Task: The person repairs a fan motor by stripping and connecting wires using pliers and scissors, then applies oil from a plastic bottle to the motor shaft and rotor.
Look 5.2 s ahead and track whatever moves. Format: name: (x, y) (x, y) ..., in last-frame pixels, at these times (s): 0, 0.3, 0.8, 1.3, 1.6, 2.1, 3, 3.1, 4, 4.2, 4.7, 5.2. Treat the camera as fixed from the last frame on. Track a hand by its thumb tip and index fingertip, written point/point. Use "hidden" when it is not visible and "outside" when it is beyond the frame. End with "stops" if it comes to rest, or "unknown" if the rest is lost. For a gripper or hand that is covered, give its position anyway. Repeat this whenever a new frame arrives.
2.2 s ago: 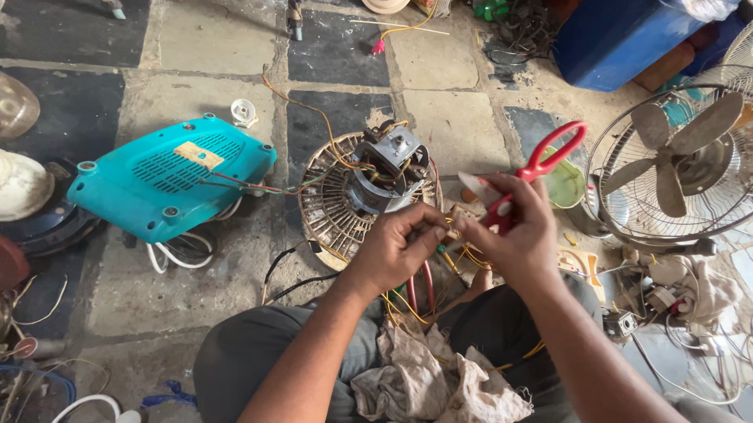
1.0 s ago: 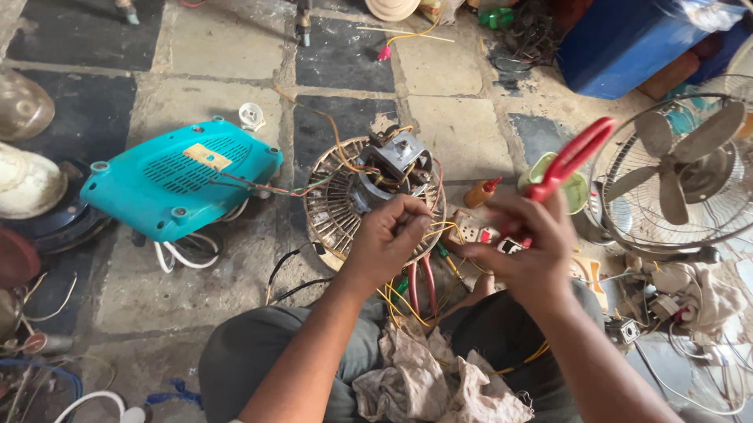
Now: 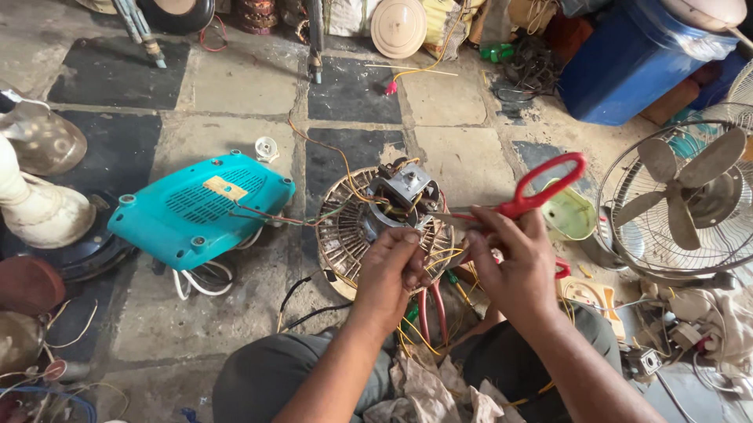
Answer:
red-handled scissors: (506, 217) (478, 240) (529, 210) (517, 207) (573, 233) (564, 260) (499, 313) (485, 318) (478, 298) (478, 295) (456, 303) (445, 297)
long yellow wire with black ends: (445, 256) (435, 273) (444, 259) (443, 257) (493, 346) stops
short orange-yellow wire: (329, 147) (329, 147) (329, 147) (329, 147) (329, 147) (371, 144) hidden hidden hidden hidden hidden hidden
left hand: (413, 239)/(414, 238) (427, 247)/(434, 244) (410, 240)/(421, 225) (411, 242)/(426, 223) (345, 198)/(340, 177) (349, 107)/(355, 98) (364, 282)/(335, 258) (364, 278)/(335, 259) (389, 258)/(393, 251) (386, 271)/(392, 268) (365, 245)/(351, 230) (379, 213)/(373, 206)
right hand: (471, 236)/(475, 208) (443, 257)/(453, 221) (498, 220)/(507, 198) (482, 217)/(481, 196) (547, 234)/(555, 218) (535, 250)/(534, 230) (480, 312)/(469, 296) (465, 315)/(454, 303) (435, 330)/(438, 294) (440, 313)/(443, 287) (425, 321)/(425, 316) (415, 317)/(417, 306)

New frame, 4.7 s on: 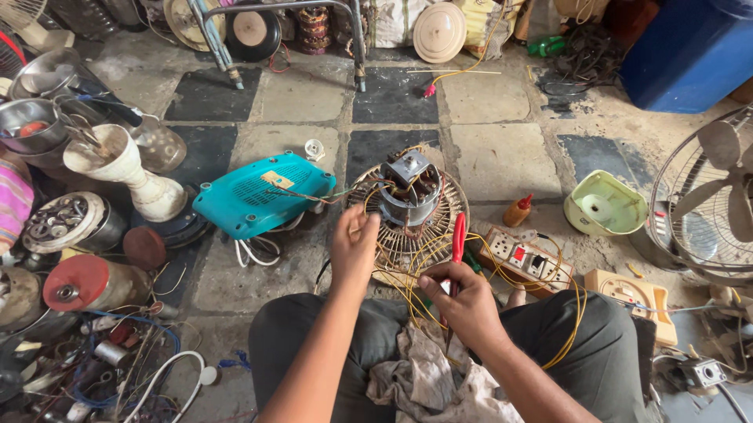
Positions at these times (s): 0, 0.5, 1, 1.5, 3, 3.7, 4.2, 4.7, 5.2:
red-handled scissors: (455, 270) (451, 268) (450, 268) (447, 278) (451, 295) (491, 318) (493, 186) (433, 143) (430, 155)
fan motor on round grille: (408, 197) (408, 197) (408, 197) (408, 197) (408, 197) (399, 214) (407, 196) (400, 200) (392, 198)
short orange-yellow wire: hidden hidden hidden hidden hidden hidden hidden (368, 241) (320, 299)
left hand: (373, 214)/(365, 203) (387, 188)/(383, 182) (385, 196)/(383, 194) (380, 198)/(379, 195) (383, 199)/(382, 196) (353, 198)/(351, 196) (384, 183)/(383, 181) (374, 228)/(375, 225) (325, 233)/(325, 226)
right hand: (424, 283)/(427, 280) (421, 282)/(426, 275) (421, 282)/(423, 276) (418, 290)/(422, 286) (425, 308)/(431, 313) (463, 330)/(456, 326) (458, 190)/(457, 187) (407, 150)/(404, 141) (397, 158)/(399, 151)

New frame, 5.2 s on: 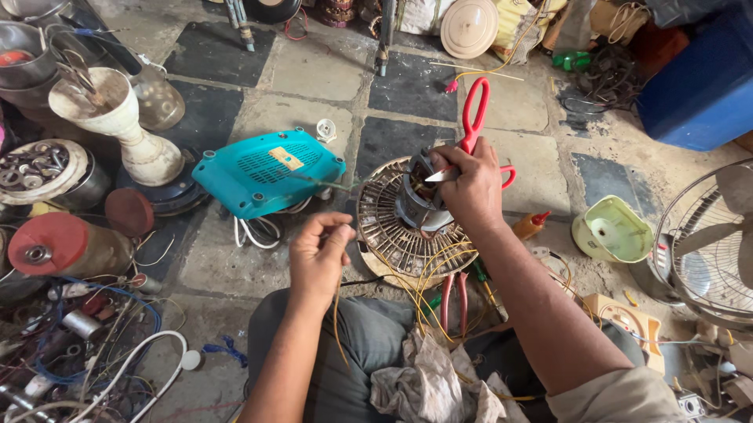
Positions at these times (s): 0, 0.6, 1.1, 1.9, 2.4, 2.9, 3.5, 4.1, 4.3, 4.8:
red-handled scissors: (466, 159) (529, 187) (447, 281) (429, 385) (438, 369) (438, 369) (438, 369) (466, 296) (489, 255) (443, 151)
fan motor on round grille: (424, 200) (427, 203) (427, 203) (427, 203) (429, 193) (427, 185) (424, 186) (422, 191) (417, 192) (403, 203)
short orange-yellow wire: (337, 300) (358, 305) (423, 299) hidden hidden hidden hidden hidden hidden hidden
left hand: (347, 228)/(347, 220) (356, 233)/(354, 225) (430, 306)/(427, 287) (204, 296)/(197, 297) (409, 200)/(401, 184) (398, 188)/(398, 179) (403, 178)/(401, 171) (407, 178)/(405, 173) (402, 177)/(401, 172) (401, 178)/(404, 175)
right hand: (434, 158)/(437, 150) (483, 192)/(490, 191) (434, 282)/(425, 297) (425, 413)/(403, 384) (445, 206)/(453, 174) (442, 185)/(449, 154) (457, 287)/(459, 280) (465, 345)/(454, 323) (494, 282)/(480, 260) (407, 180)/(412, 153)

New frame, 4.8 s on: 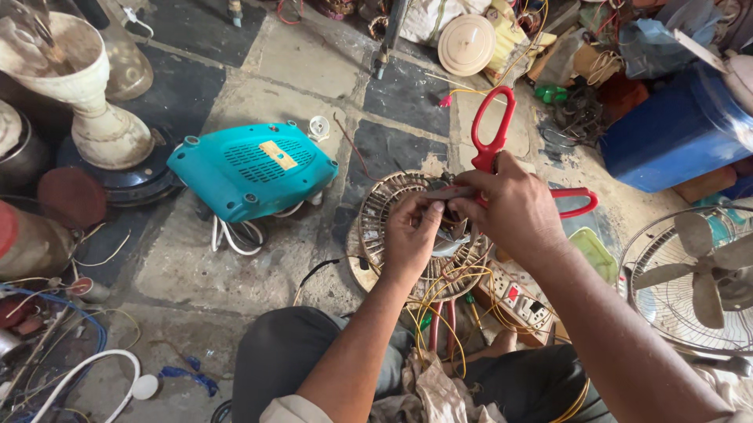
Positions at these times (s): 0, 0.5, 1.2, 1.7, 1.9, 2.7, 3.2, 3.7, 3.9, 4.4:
red-handled scissors: (492, 182) (528, 163) (537, 159) (512, 173) (496, 171) (476, 185) (480, 178) (485, 165) (469, 169) (501, 157)
right hand: (454, 209)/(462, 180) (477, 189)/(496, 170) (476, 185)/(503, 163) (458, 202)/(486, 167) (450, 206)/(477, 162) (443, 227)/(455, 195) (442, 222)/(460, 189) (448, 204)/(462, 165) (435, 222)/(448, 178) (444, 211)/(464, 165)

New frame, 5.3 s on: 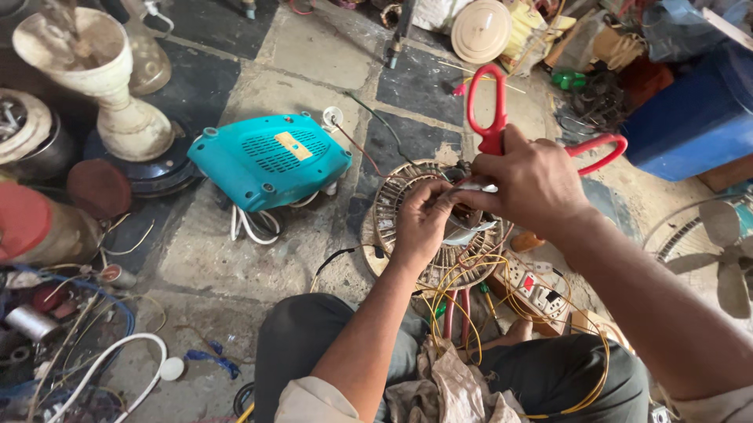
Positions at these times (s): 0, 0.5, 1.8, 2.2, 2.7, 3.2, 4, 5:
red-handled scissors: (499, 159) (493, 155) (493, 153) (465, 172) (472, 173) (508, 147) (628, 345) outside
long yellow wire with black ends: (461, 268) (461, 268) (461, 268) (461, 268) (461, 268) (461, 268) (461, 268) (505, 265)
left hand: (455, 196)/(455, 195) (450, 197)/(450, 192) (453, 200)/(453, 196) (450, 199)/(450, 191) (444, 195)/(444, 193) (444, 194)/(447, 192) (470, 256)/(467, 238) (571, 270)/(567, 268)
right hand: (456, 205)/(476, 171) (456, 203)/(466, 166) (456, 190)/(478, 159) (444, 207)/(460, 171) (445, 206)/(468, 172) (468, 173)/(481, 152) (584, 304)/(569, 293) (609, 278)/(593, 275)

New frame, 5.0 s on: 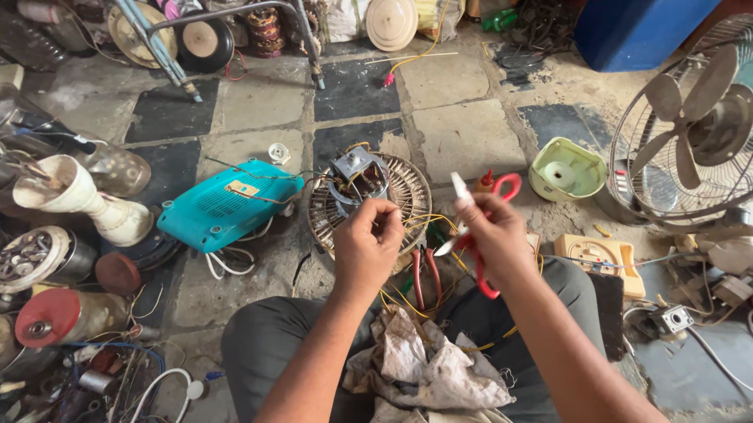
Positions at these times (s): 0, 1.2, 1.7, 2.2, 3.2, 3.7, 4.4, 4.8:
red-handled scissors: (476, 233) (439, 175) (390, 179) (376, 174) (395, 385) stops
long yellow wire with black ends: (421, 223) (409, 222) (405, 216) (395, 229) (395, 246) (391, 247) (379, 264) (394, 236)
left hand: (398, 211)/(393, 210) (381, 207)/(383, 203) (383, 215)/(384, 214) (342, 194)/(354, 185) (324, 244)/(329, 255) (308, 242)/(327, 251) (232, 248)/(243, 246) (313, 301)/(291, 274)
right hand: (461, 204)/(458, 206) (424, 232)/(438, 196) (392, 223)/(407, 182) (407, 197)/(411, 179) (467, 327)/(469, 300) (363, 287)/(362, 281) (354, 252)/(341, 243) (393, 226)/(391, 227)

